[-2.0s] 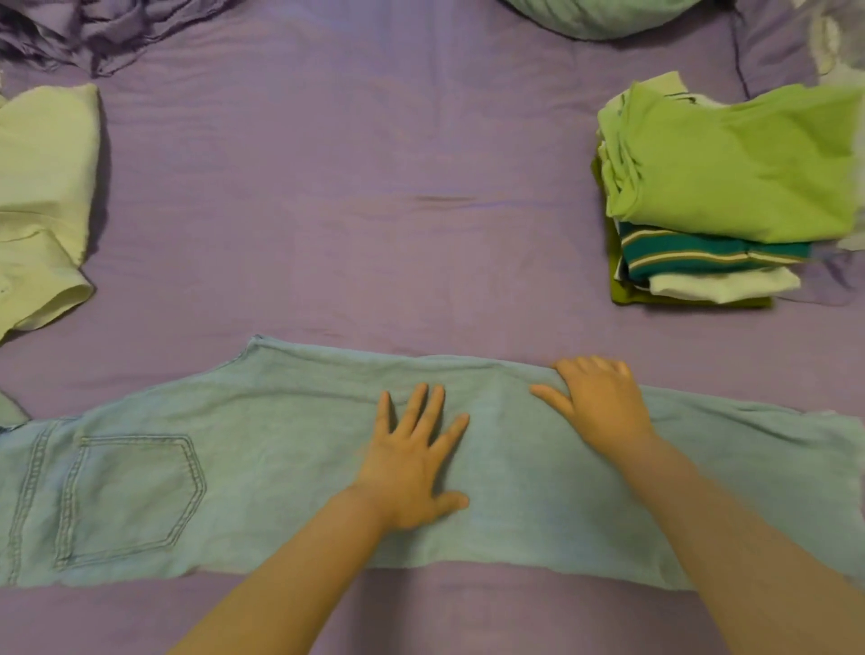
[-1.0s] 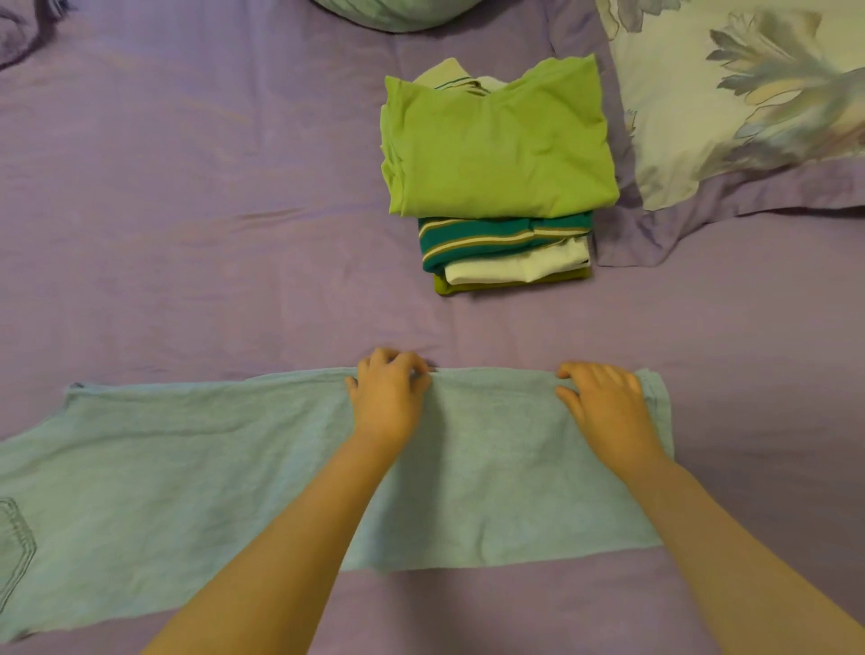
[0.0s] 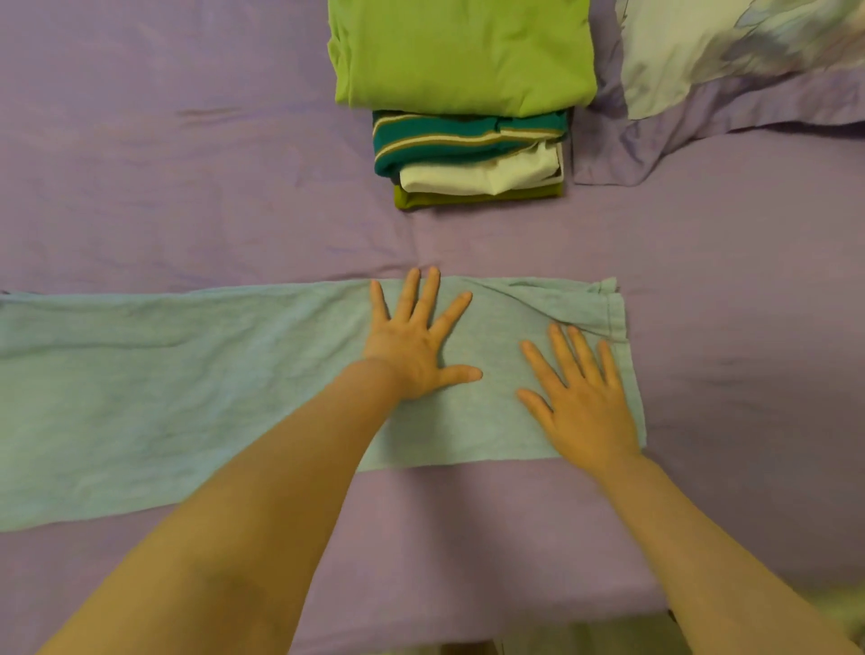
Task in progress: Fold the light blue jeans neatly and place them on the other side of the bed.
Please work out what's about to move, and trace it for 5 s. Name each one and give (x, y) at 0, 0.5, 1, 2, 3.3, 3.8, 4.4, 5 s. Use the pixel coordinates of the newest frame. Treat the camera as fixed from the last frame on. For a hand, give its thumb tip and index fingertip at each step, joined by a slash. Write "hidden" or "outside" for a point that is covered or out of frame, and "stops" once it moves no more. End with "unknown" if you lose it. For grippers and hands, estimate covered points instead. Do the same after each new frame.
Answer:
light blue jeans: (203, 392) (203, 392) (182, 395) (156, 410) outside outside (173, 418) (320, 396)
left hand: (479, 367)/(465, 287) (312, 502)/(314, 424) (218, 490)/(228, 458) (152, 481)/(123, 426) outside outside outside/(10, 416) (217, 414)/(190, 371)
right hand: (523, 385)/(533, 339) (429, 480)/(410, 435) (313, 470)/(287, 447) (232, 510)/(262, 459) outside outside (117, 400)/(152, 365) (245, 380)/(277, 310)

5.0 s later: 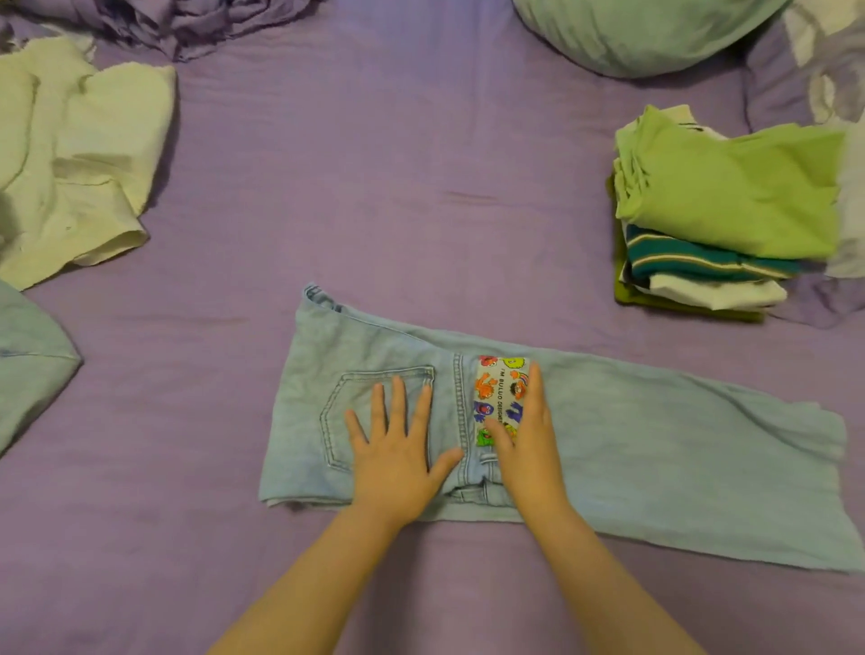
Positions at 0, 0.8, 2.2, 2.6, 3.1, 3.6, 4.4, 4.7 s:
light blue jeans: (568, 446) (561, 447) (506, 432) (528, 431) (666, 438) (741, 464) (710, 463) (706, 462)
left hand: (456, 438)/(420, 394) (459, 477)/(436, 402) (318, 338)/(346, 317) (396, 324)/(405, 299) (685, 265)/(629, 231) (857, 376)/(851, 319) (686, 410)/(639, 360) (626, 399)/(590, 392)
right hand: (489, 414)/(534, 362) (457, 440)/(460, 397) (282, 491)/(307, 418) (464, 430)/(458, 390) (734, 484)/(743, 444) outside (787, 489)/(836, 452) (796, 445)/(811, 441)

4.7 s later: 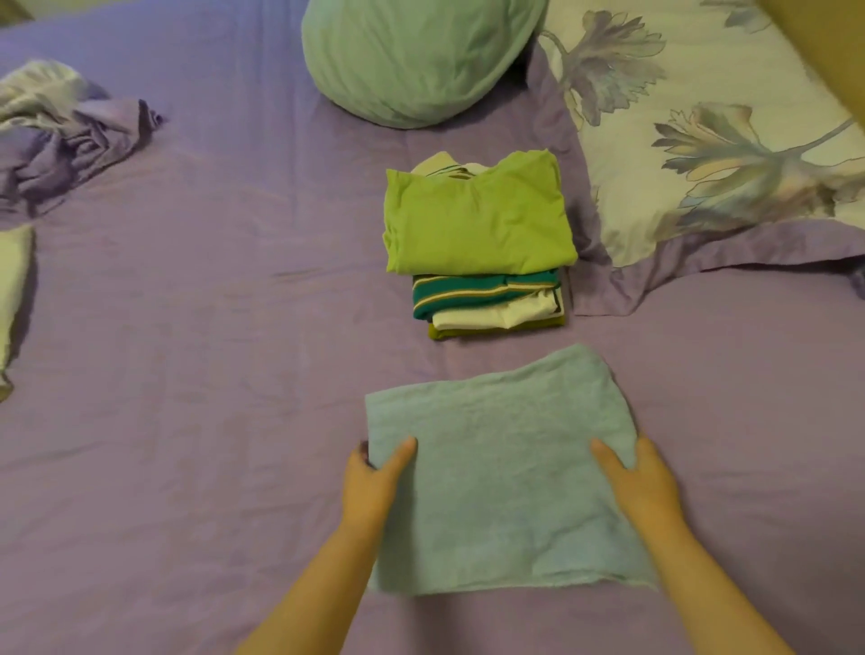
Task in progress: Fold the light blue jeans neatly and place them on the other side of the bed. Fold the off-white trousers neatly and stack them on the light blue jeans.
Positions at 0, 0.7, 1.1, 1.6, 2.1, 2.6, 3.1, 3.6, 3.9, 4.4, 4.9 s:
light blue jeans: (507, 479) (586, 465) (588, 459) (588, 459) (588, 459) hidden hidden hidden hidden hidden hidden
left hand: (415, 440)/(393, 438) (496, 434)/(472, 391) (563, 487)/(526, 409) (483, 538)/(461, 489) outside unknown
right hand: (592, 440)/(622, 428) (663, 431)/(696, 395) (607, 448)/(621, 397) (547, 529)/(573, 496) outside outside outside outside outside outside outside

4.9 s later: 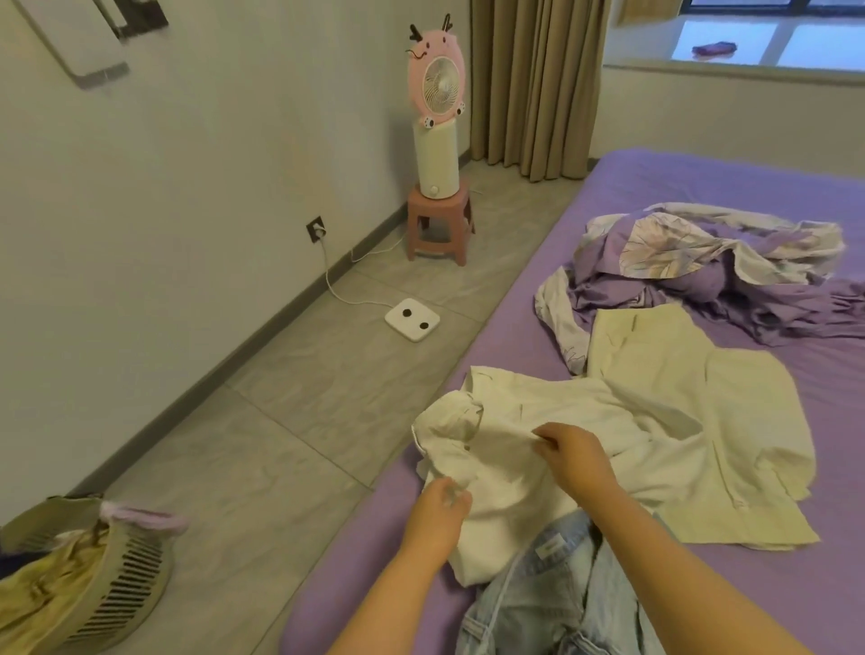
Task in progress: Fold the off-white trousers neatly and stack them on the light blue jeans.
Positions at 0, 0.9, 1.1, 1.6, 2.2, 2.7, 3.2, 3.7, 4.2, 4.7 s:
off-white trousers: (527, 452) (845, 605) outside outside hidden hidden hidden hidden hidden hidden
left hand: (468, 489)/(454, 474) outside unknown
right hand: (538, 439)/(530, 434) outside outside unknown

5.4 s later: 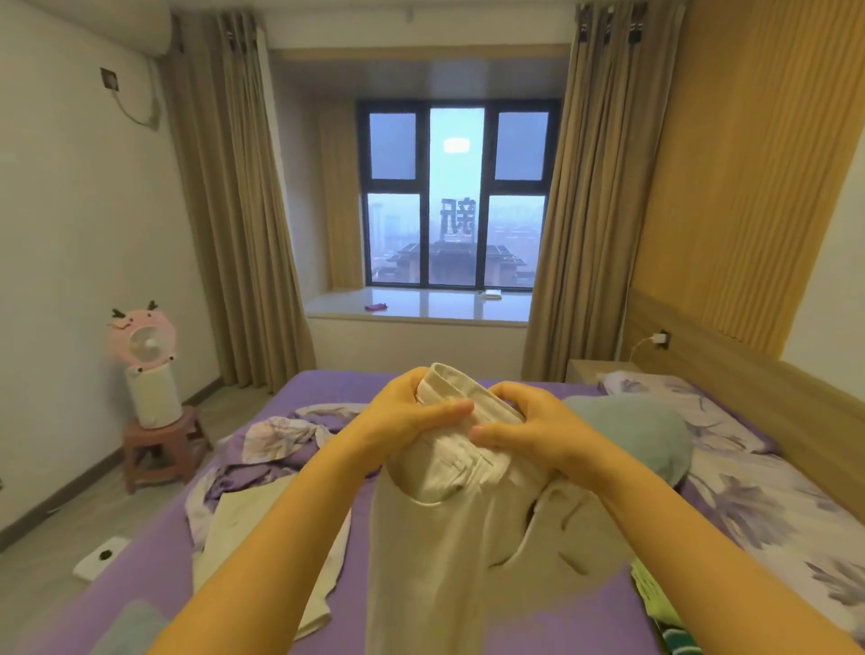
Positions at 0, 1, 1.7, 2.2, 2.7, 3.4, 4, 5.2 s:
off-white trousers: (480, 540) (506, 577) (511, 546) (482, 522) (454, 544) (476, 511) (480, 537) outside
left hand: (474, 397)/(463, 384) (470, 449)/(457, 439) (472, 455)/(441, 369) (466, 356)/(452, 336) (378, 386)/(386, 378) (421, 353)/(409, 356) (490, 399)/(497, 385) (375, 550)/(352, 509)
right hand: (467, 431)/(475, 414) (492, 404)/(483, 385) (485, 400)/(474, 377) (544, 472)/(534, 425) (563, 457)/(554, 444) (536, 398)/(545, 399) (515, 375)/(506, 347) (444, 581)/(443, 562)

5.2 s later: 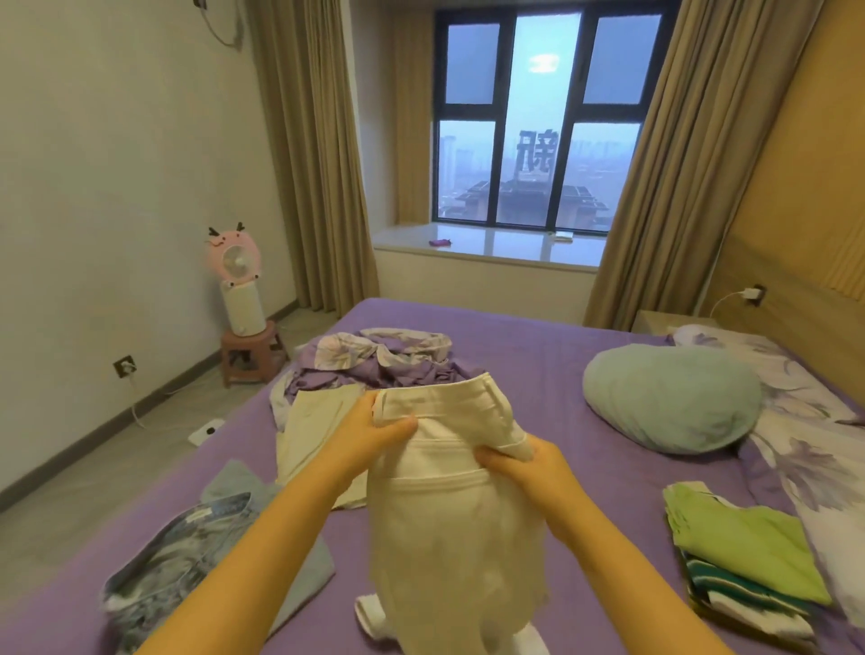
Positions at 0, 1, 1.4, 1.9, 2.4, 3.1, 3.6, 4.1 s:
off-white trousers: (457, 540) (421, 610) (424, 586) (387, 533) (393, 519) (538, 473) (525, 590) outside
left hand: (422, 421)/(405, 391) (354, 543)/(377, 472) (393, 504)/(404, 468) (362, 432)/(388, 403) (345, 410)/(368, 379) (494, 389)/(475, 352) (444, 498)/(390, 492) (320, 634)/(284, 626)
right hand: (478, 453)/(479, 440) (406, 517)/(397, 502) (456, 507)/(447, 482) (462, 477)/(459, 473) (472, 459)/(477, 439) (676, 376)/(669, 381) (562, 438)/(558, 444) (408, 593)/(417, 579)

